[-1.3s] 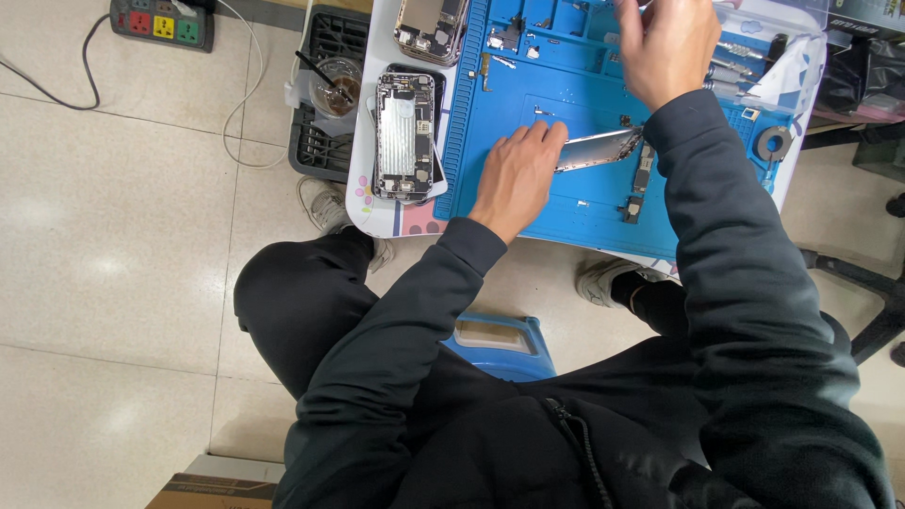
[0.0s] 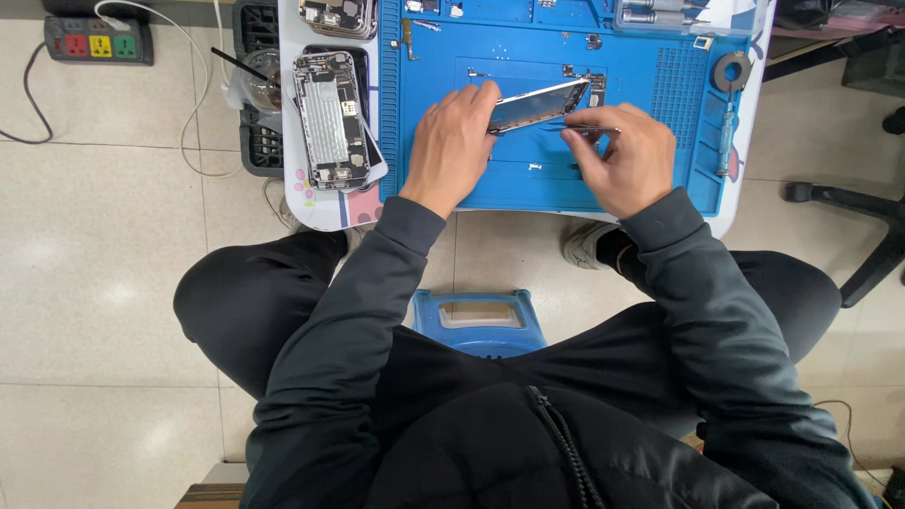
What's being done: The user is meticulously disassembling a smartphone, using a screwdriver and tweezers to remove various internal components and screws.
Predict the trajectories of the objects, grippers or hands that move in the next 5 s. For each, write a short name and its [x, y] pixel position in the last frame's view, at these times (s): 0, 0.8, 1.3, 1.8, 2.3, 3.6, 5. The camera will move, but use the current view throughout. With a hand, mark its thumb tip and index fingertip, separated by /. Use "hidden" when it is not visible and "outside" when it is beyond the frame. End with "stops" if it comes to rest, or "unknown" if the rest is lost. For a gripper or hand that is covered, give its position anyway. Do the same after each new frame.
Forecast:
metal tweezers: [585, 129] [545, 129] stops
left hand: [487, 137]/[490, 112] [464, 131]/[486, 116] [466, 138]/[487, 113] [466, 137]/[486, 114] [467, 133]/[485, 115] stops
right hand: [567, 130]/[569, 117] [531, 136]/[529, 121] [527, 135]/[525, 124] [527, 134]/[525, 123] [525, 132]/[523, 121] [523, 132]/[521, 121] [520, 129]/[515, 145]

